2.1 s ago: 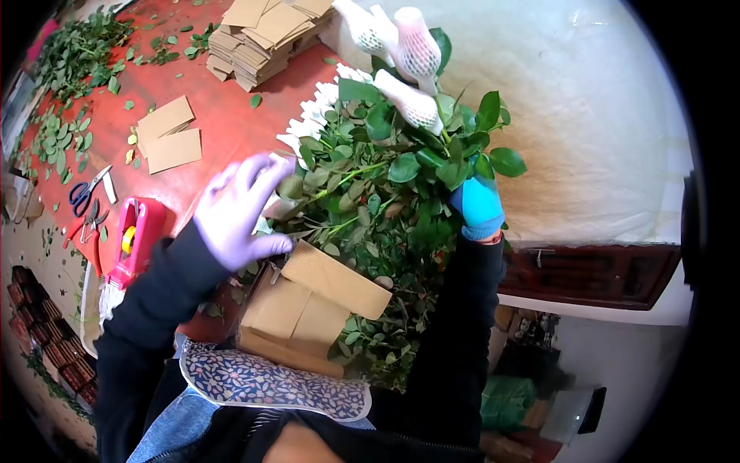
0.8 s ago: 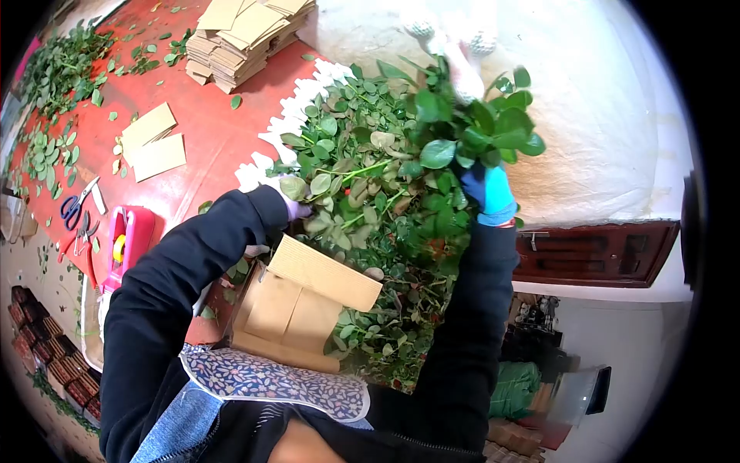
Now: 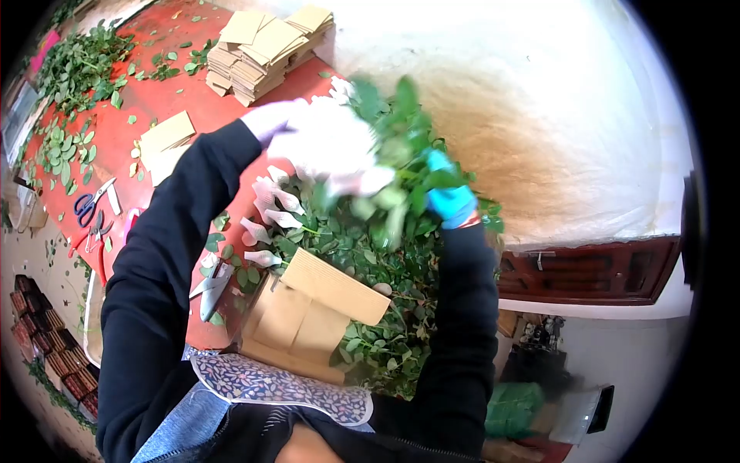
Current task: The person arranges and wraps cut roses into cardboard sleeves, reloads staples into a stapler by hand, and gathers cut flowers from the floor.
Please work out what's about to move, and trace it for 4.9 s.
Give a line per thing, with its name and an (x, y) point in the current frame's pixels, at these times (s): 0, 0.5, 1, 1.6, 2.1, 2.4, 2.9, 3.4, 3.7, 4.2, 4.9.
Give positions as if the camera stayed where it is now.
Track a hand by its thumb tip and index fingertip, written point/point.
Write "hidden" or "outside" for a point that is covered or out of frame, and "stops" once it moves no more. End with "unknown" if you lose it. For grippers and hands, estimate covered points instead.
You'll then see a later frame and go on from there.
bunch of pink roses: (393, 156) (500, 118) (589, 146) (571, 265) (500, 291) (371, 340) (340, 367) (340, 332) (324, 340) (328, 335) (338, 330)
leafy rose sprig: hidden (409, 100) (361, 57) (69, 157) hidden hidden hidden hidden hidden hidden hidden
left hand: (310, 118)/(322, 129) (411, 133)/(417, 116) (371, 89)/(374, 78) (71, 176)/(73, 165) (128, 388)/(132, 388) (152, 358)/(155, 356) (279, 333)/(299, 309) (284, 323)/(295, 314) (270, 337)/(285, 321) (260, 337)/(281, 324) (260, 326)/(282, 326)
right hand: (418, 183)/(413, 153) (494, 147)/(496, 134) (560, 165)/(569, 148) (600, 266)/(602, 249) (499, 329)/(495, 307) (392, 352)/(380, 335) (358, 373)/(344, 359) (355, 356)/(359, 329) (337, 362)/(340, 343) (359, 342)/(354, 323) (359, 339)/(364, 321)

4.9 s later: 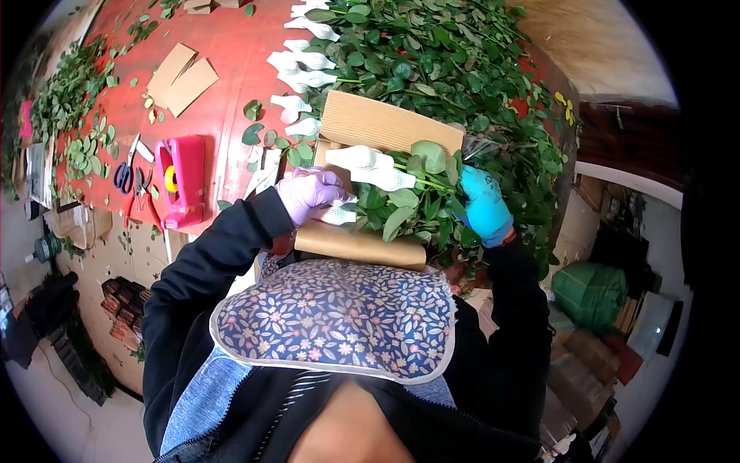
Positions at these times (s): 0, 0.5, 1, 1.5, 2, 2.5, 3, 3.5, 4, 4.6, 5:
bunch of pink roses: (419, 191) (412, 202) (430, 192) (570, 208) (619, 248) (528, 184) (481, 210) (475, 214) (460, 231) (415, 202) (409, 202)
left hand: (327, 207)/(351, 200) (338, 204)/(354, 177) (333, 197)/(349, 172) (325, 197)/(347, 177) (329, 197)/(347, 176) (332, 196)/(351, 177) (336, 197)/(355, 176) (335, 196)/(355, 175) (335, 196)/(355, 172) (342, 202)/(353, 181) (339, 192)/(346, 179)
right hand: (446, 200)/(447, 174) (432, 211)/(427, 183) (475, 200)/(471, 183) (578, 212)/(573, 195) (617, 247)/(616, 229) (541, 205)/(541, 173) (508, 199)/(492, 186) (505, 213)/(496, 195) (500, 243)/(491, 226) (440, 196)/(432, 184) (441, 191)/(418, 176)

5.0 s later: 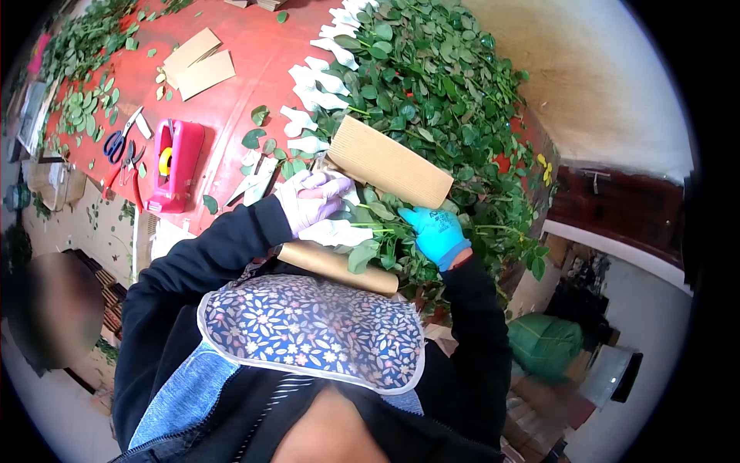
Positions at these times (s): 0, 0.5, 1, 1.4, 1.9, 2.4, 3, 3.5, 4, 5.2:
bunch of pink roses: (393, 231) (397, 229) (397, 230) (391, 237) (379, 233) (369, 233) (368, 236) (359, 239) (363, 235) (354, 234)
single rose with white net cap: hidden hidden (376, 214) (546, 165) (388, 122) stops
white mesh bud cap: hidden hidden hidden hidden hidden (349, 193) (338, 198) (294, 209) (271, 222) hidden
left hand: (333, 211)/(342, 201) (321, 218)/(343, 191) (317, 217)/(358, 180) (318, 222)/(357, 182) (319, 217)/(360, 185) (331, 219)/(341, 188) (318, 194)/(310, 201) (321, 178)/(324, 176) (283, 186)/(284, 181) (165, 270)/(162, 263)
right hand: (421, 227)/(403, 210) (422, 236)/(414, 207) (421, 237)/(418, 213) (548, 217)/(553, 191) (377, 209)/(380, 192) (376, 212)/(379, 198) (377, 205)/(379, 190) (370, 213)/(365, 196) (369, 220)/(371, 206) (363, 230)/(360, 219)

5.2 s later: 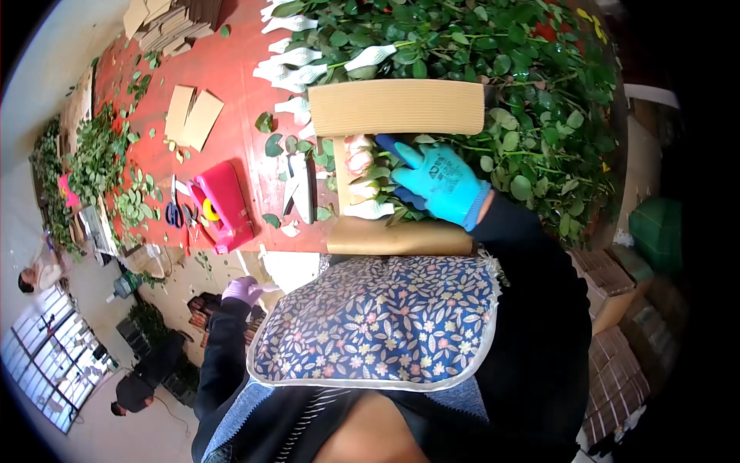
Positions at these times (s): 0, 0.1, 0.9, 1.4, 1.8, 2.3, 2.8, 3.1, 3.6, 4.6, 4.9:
bunch of pink roses: (399, 194) (391, 192) (412, 162) (389, 166) (388, 163) (389, 171) (386, 172) (389, 163) (385, 185) (403, 184) (398, 189)
white mesh bud cap: (369, 210) (369, 210) (294, 229) hidden hidden hidden hidden hidden hidden hidden hidden
left hand: (261, 289)/(256, 284) (259, 287)/(252, 281) (284, 239)/(274, 238) (340, 230)/(360, 221) (345, 226)/(355, 219) (349, 213)/(352, 207) (354, 206)/(356, 201) (355, 204)/(358, 194) (356, 206)/(360, 182) (356, 197)/(371, 181) (361, 196)/(368, 173)
right hand: (406, 187)/(399, 176) (408, 195)/(399, 178) (394, 210)/(401, 208) (388, 216)/(395, 208) (396, 197)/(392, 187) (392, 183)/(392, 171) (395, 202)/(401, 189) (400, 199)/(388, 187) (388, 172)/(380, 138) (382, 162)/(374, 147) (384, 156)/(375, 136)

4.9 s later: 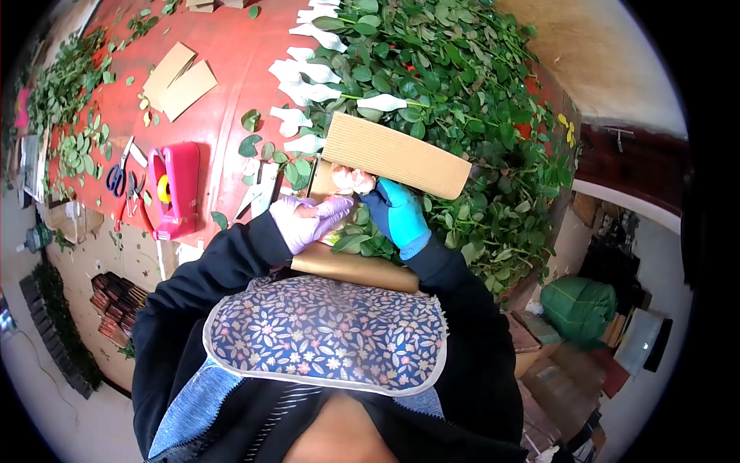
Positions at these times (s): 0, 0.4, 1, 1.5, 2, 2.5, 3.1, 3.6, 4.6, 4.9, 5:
left hand: (336, 223)/(350, 204) (327, 223)/(349, 199) (326, 219)/(346, 201) (333, 194)/(349, 182) (300, 200)/(325, 194) (334, 216)/(352, 196) (338, 216)/(354, 189) (339, 215)/(356, 189) (349, 199)/(346, 172) (334, 202)/(340, 185) (344, 186)/(341, 202)
right hand: (363, 193)/(362, 172) (360, 200)/(357, 180) (367, 188)/(368, 175) (364, 183)/(363, 178) (369, 190)/(368, 186) (376, 196)/(378, 181) (373, 193)/(381, 187) (375, 198)/(374, 175) (376, 206)/(365, 174) (370, 200)/(363, 173) (370, 206)/(366, 178)

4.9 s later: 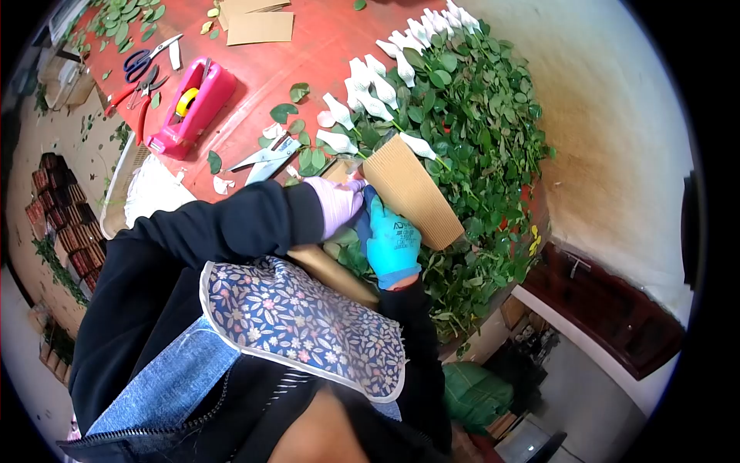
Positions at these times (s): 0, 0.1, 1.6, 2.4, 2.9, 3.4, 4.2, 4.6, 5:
bunch of pink roses: (358, 237) (356, 234) (352, 218) (366, 224) (366, 218) (377, 218) (369, 196) (418, 261) (418, 261)
corrugated cardboard wrapping sheet: (376, 226) (376, 226) (376, 226) (376, 226) (376, 226) (376, 226) (349, 211) (369, 208) (384, 220)
left hand: (344, 208)/(355, 196) (360, 200)/(350, 212) (346, 200)/(349, 192) (325, 216)/(352, 193) (335, 202)/(355, 192) (331, 229)/(373, 197) (305, 175)/(337, 147) (319, 156)/(338, 161) (337, 236)/(353, 223)
right hand: (369, 222)/(375, 196) (369, 227)/(376, 202) (346, 216)/(354, 223) (341, 254)/(344, 252) (333, 245)/(333, 240) (346, 248)/(347, 244) (365, 285)/(362, 265) (432, 221)/(431, 212) (411, 242)/(418, 228)

